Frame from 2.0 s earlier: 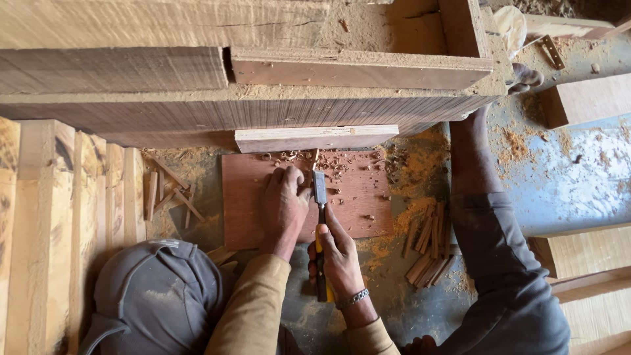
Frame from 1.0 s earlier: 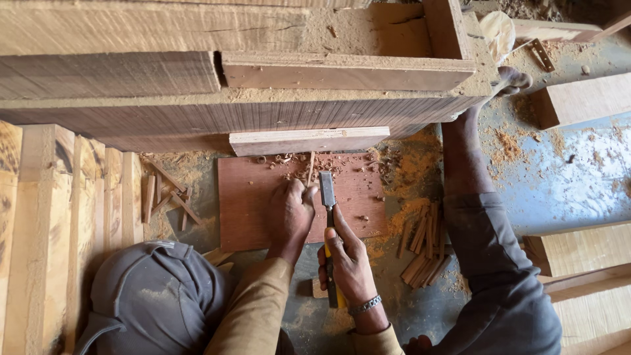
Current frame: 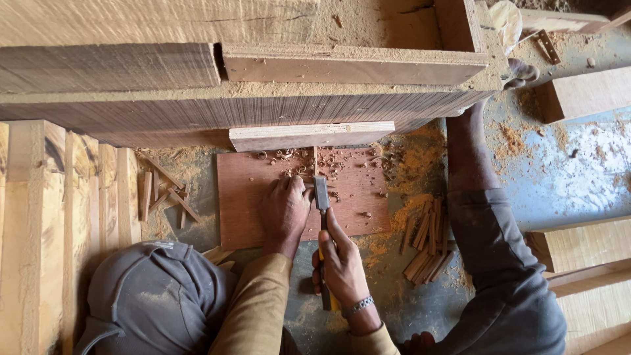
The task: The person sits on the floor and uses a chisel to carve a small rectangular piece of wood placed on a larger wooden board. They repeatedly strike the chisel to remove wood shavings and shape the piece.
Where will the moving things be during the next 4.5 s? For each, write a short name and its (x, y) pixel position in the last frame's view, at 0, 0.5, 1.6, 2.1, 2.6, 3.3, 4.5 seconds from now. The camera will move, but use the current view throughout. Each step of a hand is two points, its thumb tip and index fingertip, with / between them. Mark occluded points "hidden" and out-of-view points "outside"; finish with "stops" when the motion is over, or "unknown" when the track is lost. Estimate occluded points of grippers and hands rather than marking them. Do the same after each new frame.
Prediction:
chisel with yellow and black handle: (324, 241) (323, 231) (337, 220) (345, 237) (337, 237) (326, 225) (326, 210)
left hand: (309, 189)/(299, 190) (309, 189)/(298, 188) (318, 193)/(298, 190) (300, 179)/(298, 175) (315, 193)/(317, 182) (315, 190)/(298, 159) (315, 191)/(291, 157)
right hand: (322, 231)/(331, 205) (323, 225)/(330, 200) (339, 209)/(344, 186) (343, 230)/(352, 203) (334, 240)/(341, 205) (326, 223)/(330, 196) (324, 209)/(329, 186)

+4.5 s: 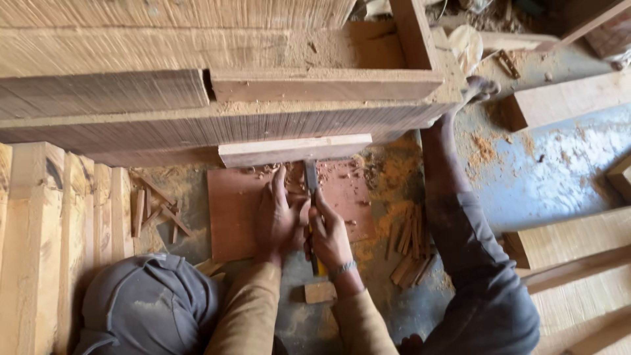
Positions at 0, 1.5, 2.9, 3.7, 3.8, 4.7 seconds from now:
chisel with yellow and black handle: (315, 216) (323, 245) (312, 218) (314, 248) stops
left hand: (305, 198)/(280, 167) (301, 195)/(294, 176) (302, 192)/(281, 168) stops
right hand: (313, 214)/(317, 193) (320, 242)/(329, 213) (311, 214)/(319, 194) (311, 247)/(319, 219) (308, 241)/(318, 212) (309, 243)/(319, 211)

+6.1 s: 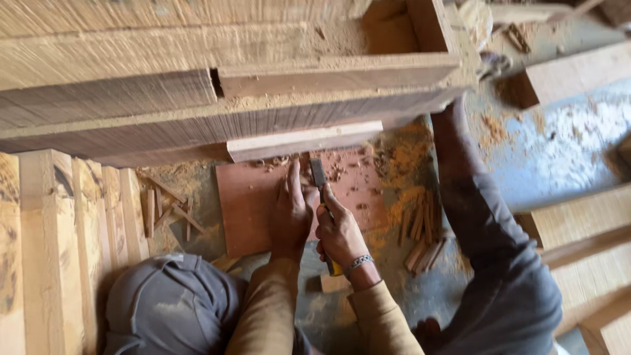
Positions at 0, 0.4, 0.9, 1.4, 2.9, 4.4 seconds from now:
chisel with yellow and black handle: (325, 215) (321, 205) (377, 261) (378, 284) (364, 280) (373, 266)
thin wooden stick: (310, 167) (307, 168) (303, 174) (330, 184) (322, 186) (298, 172)
left hand: (311, 191)/(298, 168) (310, 192)/(301, 173) (302, 181)/(306, 172) (302, 182)/(305, 174) (321, 181)/(320, 163) (294, 182)/(293, 167)
right hand: (322, 212)/(323, 185) (316, 201)/(317, 171) (371, 261)/(374, 231) (372, 284)/(376, 241) (357, 290)/(362, 241) (368, 276)/(372, 231)

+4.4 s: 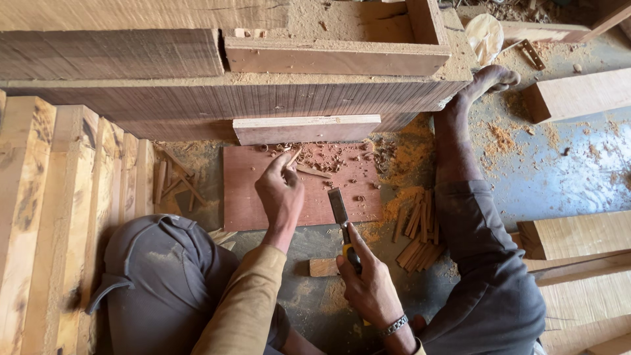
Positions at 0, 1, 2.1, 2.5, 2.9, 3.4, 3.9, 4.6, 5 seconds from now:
chisel with yellow and black handle: (349, 252) (351, 248) (340, 221) (344, 218) (325, 208) (324, 205) (318, 200) (313, 190) (320, 203)
thin wooden stick: (293, 160) (307, 157) stops
left hand: (288, 169)/(288, 155) (314, 168)/(306, 172) (311, 176)/(289, 153) (311, 179)/(287, 157) (305, 175)/(296, 165) (309, 173)/(296, 172) (310, 175)/(286, 161) stops
right hand: (342, 260)/(353, 220) (341, 254)/(354, 214) (330, 224)/(346, 195) (336, 225)/(353, 195) (323, 207)/(329, 181) (321, 204)/(326, 179) (315, 195)/(319, 174) (310, 186)/(318, 163) (316, 198)/(322, 175)

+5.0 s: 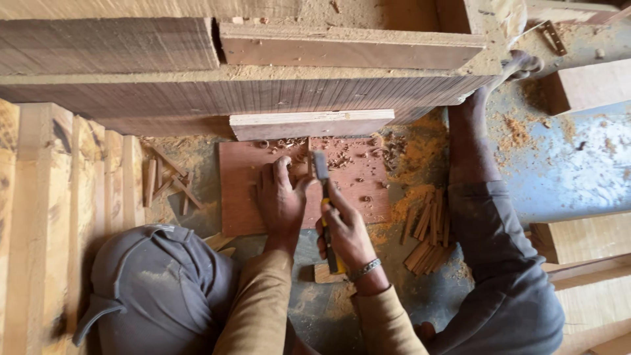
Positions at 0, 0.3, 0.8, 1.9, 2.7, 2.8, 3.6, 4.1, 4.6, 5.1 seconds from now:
chisel with yellow and black handle: (327, 208) (322, 195) (355, 199) (322, 237) (316, 230) (316, 222) (319, 206) (318, 209) (327, 198) (353, 270)
thin wooden stick: (309, 157) (309, 158) (305, 153) (308, 155) (304, 151) (304, 151) (304, 154) (304, 157) (305, 159) (296, 156)
left hand: (314, 175)/(286, 156) (313, 178)/(288, 158) (303, 168)/(295, 163) (304, 175)/(285, 154) (301, 171)/(281, 145) (300, 169)/(279, 146) (304, 176)/(279, 147) (307, 176)/(281, 146) (310, 179)/(281, 149) (288, 157)/(287, 149)
right hand: (324, 203)/(329, 176) (319, 191)/(325, 161) (354, 193)/(363, 167) (317, 237)/(325, 202) (310, 223)/(316, 194) (310, 217)/(317, 188) (316, 202)/(319, 177) (315, 202)/(318, 177) (328, 189)/(333, 166) (349, 268)/(357, 233)

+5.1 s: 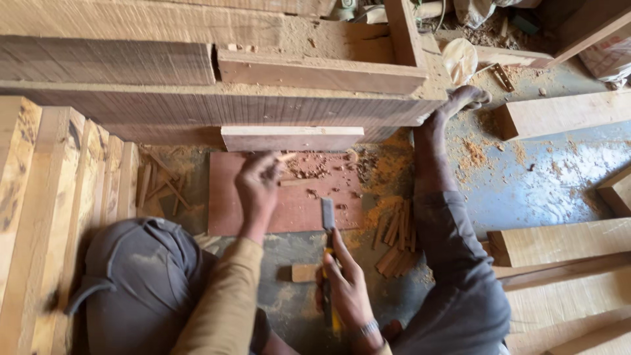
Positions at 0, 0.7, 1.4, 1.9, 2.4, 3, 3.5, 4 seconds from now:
chisel with yellow and black handle: (329, 259) (328, 254) (313, 249) (317, 247) (329, 249) (322, 249) (319, 245) (333, 234)
thin wooden stick: (283, 159) (273, 184) hidden hidden hidden hidden hidden hidden
thin wooden stick: hidden hidden hidden hidden (402, 215) (280, 158) (306, 158) (306, 160)
left hand: (276, 160)/(275, 153) (259, 169)/(260, 153) (143, 174)/(141, 165) (396, 215)/(399, 220) (385, 214)/(387, 211) (277, 165)/(280, 158) (305, 171)/(305, 171) (310, 182)/(290, 148)
right hand: (325, 256)/(335, 228) (323, 252)/(330, 224) (310, 250)/(307, 251) (305, 257)/(306, 250) (317, 253)/(317, 248) (309, 255)/(307, 250) (305, 252)/(305, 245) (322, 241)/(323, 235)

